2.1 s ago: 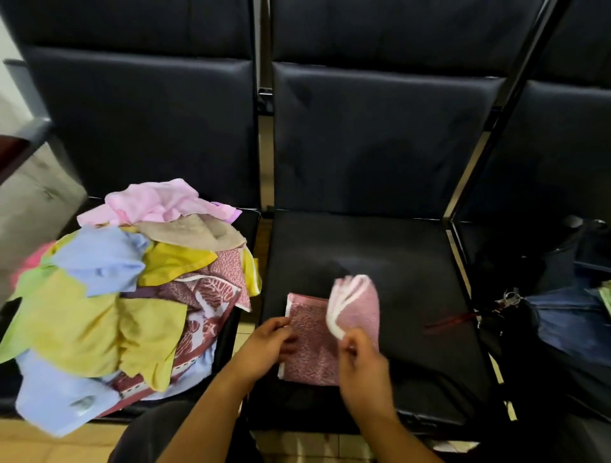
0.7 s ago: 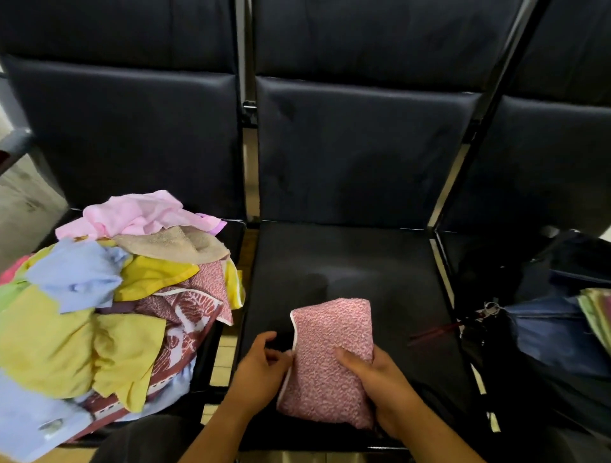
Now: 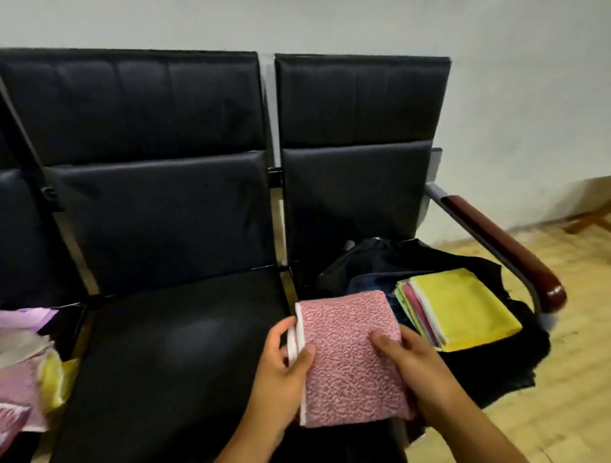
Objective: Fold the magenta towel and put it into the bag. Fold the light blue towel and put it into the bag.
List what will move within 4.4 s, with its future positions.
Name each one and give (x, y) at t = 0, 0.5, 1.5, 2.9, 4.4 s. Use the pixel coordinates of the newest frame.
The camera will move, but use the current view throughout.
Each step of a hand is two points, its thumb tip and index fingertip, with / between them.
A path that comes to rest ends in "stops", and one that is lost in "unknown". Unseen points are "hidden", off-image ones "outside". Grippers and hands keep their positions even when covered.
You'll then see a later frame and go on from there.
magenta speckled towel: (348, 358) (470, 292) (462, 293) (468, 301) hidden
left hand: (316, 347)/(301, 321) (442, 296)/(435, 296) (450, 305)/(441, 280) (342, 303)/(346, 290) outside
right hand: (370, 337)/(370, 335) (476, 271)/(487, 260) (458, 297)/(460, 276) (357, 295)/(357, 306) outside

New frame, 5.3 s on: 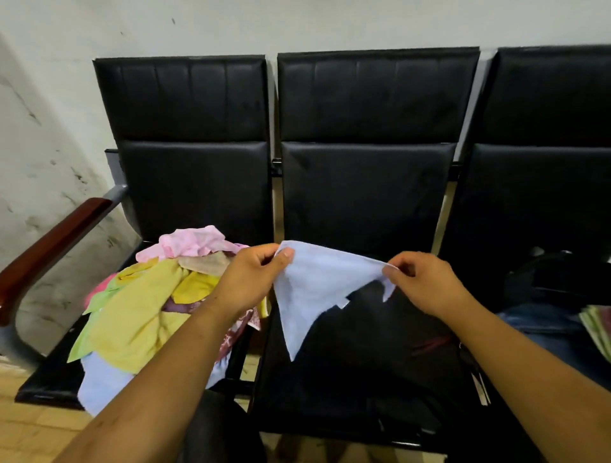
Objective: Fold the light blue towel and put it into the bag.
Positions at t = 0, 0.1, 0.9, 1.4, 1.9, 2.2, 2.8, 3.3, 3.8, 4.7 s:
light blue towel: (320, 279) (333, 278) (361, 264) (362, 374) (359, 346) (356, 342) (353, 347) (349, 347) (315, 335) (314, 352)
left hand: (289, 249)/(297, 253) (295, 254)/(301, 256) (297, 251)/(302, 251) (305, 398)/(301, 408) (304, 342)/(303, 348) (300, 341)/(299, 340) (381, 409)/(367, 375) (344, 384)/(337, 366) (302, 357)/(300, 346) (294, 365)/(292, 344)
right hand: (386, 269)/(385, 274) (398, 267)/(397, 273) (420, 260)/(414, 254) (410, 404)/(404, 404) (401, 346)/(395, 341) (394, 337)/(390, 330) (398, 374)/(415, 389) (401, 366)/(401, 375) (307, 374)/(303, 361) (328, 354)/(335, 363)

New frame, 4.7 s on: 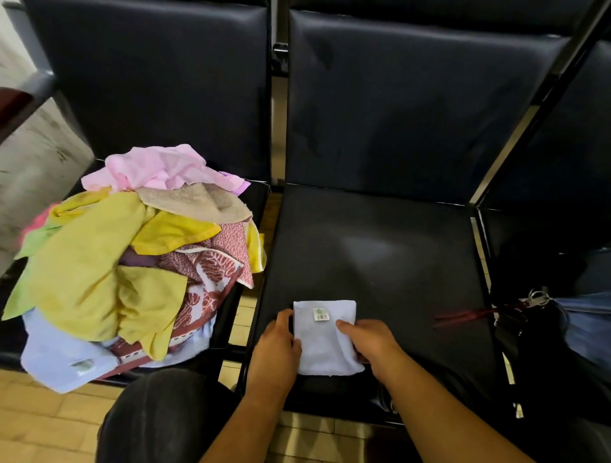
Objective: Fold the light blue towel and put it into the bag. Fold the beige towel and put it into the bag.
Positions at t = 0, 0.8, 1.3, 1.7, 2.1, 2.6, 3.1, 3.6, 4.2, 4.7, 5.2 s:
light blue towel: (325, 338) outside outside outside outside outside hidden hidden hidden hidden hidden
beige towel: (196, 202) (196, 202) (196, 202) (196, 202) (196, 202) (196, 202) (196, 202) (196, 202) (184, 153) (320, 225) (383, 284)
left hand: (294, 335)/(291, 309) (514, 319)/(505, 286) outside outside outside (595, 323)/outside (319, 301)/(322, 280) (201, 247)/(194, 217) (153, 130)/(156, 134) (329, 81)/(346, 87) (363, 280)/(367, 252)
right hand: (336, 323)/(342, 332) (582, 340)/(580, 326) outside outside outside outside (391, 298)/(384, 302) (278, 295)/(269, 295) (322, 264)/(316, 262) (340, 190)/(367, 128) (523, 216)/(503, 242)

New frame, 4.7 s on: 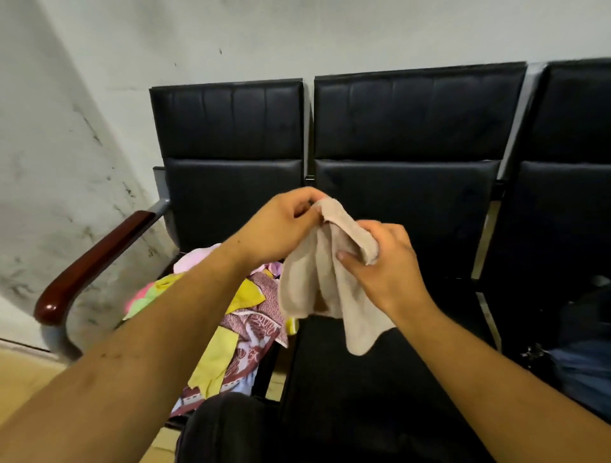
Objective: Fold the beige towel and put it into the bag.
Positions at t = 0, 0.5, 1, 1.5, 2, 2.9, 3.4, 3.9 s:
beige towel: (332, 277) (379, 321) (405, 304) (405, 291) (392, 260) (383, 381) (380, 373) (379, 377)
left hand: (327, 206)/(336, 207) (361, 313)/(363, 294) (333, 258)/(339, 261) (330, 263)/(331, 277) (329, 219)/(337, 215) (322, 366)/(311, 380) (334, 336)/(327, 341) (333, 335)/(334, 323)
right hand: (339, 253)/(350, 223) (441, 263)/(438, 280) (484, 263)/(479, 261) (491, 269)/(485, 282) (469, 226)/(463, 222) (448, 387)/(457, 403) (432, 356)/(431, 361) (431, 360)/(435, 354)

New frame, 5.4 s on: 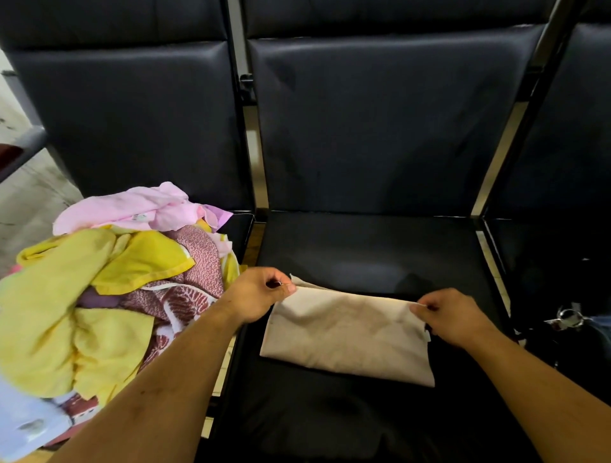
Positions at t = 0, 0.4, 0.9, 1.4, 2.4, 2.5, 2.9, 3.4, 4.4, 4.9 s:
beige towel: (347, 334) (348, 335) (349, 332) (356, 321) (361, 310) (363, 310) (359, 309) (354, 304) (359, 287) (366, 287)
left hand: (294, 286)/(292, 288) (296, 288)/(295, 290) (294, 275)/(290, 277) (301, 275)/(296, 274) (303, 278)/(303, 269) (303, 287)/(306, 271) (301, 272)/(300, 280) (297, 263)/(290, 275) (296, 254)/(292, 253) (304, 260)/(311, 252)
right hand: (412, 306)/(414, 316) (410, 308)/(413, 317) (416, 305)/(419, 320) (425, 291)/(422, 298) (433, 277)/(432, 281) (433, 277)/(432, 280) (431, 277)/(431, 281) (431, 273)/(430, 275) (440, 261)/(438, 262) (444, 260)/(443, 262)

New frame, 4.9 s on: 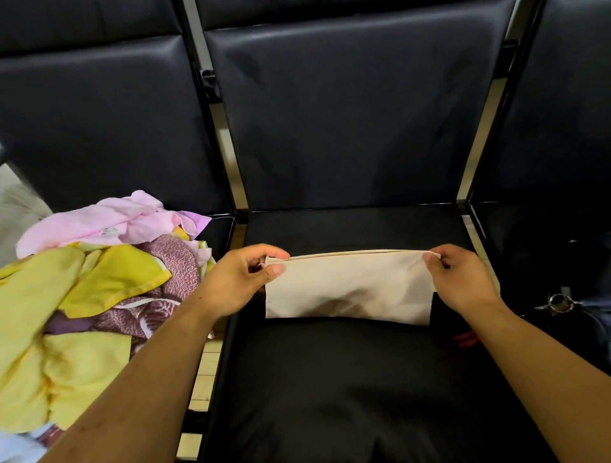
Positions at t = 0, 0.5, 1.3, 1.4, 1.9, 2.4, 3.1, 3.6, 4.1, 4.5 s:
beige towel: (350, 286) (349, 289) (349, 280) (347, 275) (337, 247) (355, 326) (353, 324) (355, 326) (355, 330) (311, 323)
left hand: (282, 264)/(289, 255) (280, 269)/(279, 273) (278, 275)/(280, 269) (278, 268)/(277, 269) (254, 236)/(262, 230) (298, 356)/(298, 341) (311, 359)/(312, 352) (309, 372)/(306, 362) (296, 354)/(312, 307) (273, 304)/(278, 287)
right hand: (429, 251)/(428, 253) (427, 250)/(426, 251) (427, 241)/(422, 241) (429, 240)/(425, 239) (428, 220)/(424, 218) (423, 338)/(429, 328) (428, 332)/(441, 344) (429, 341)/(442, 348) (408, 334)/(411, 344) (330, 323)/(333, 313)

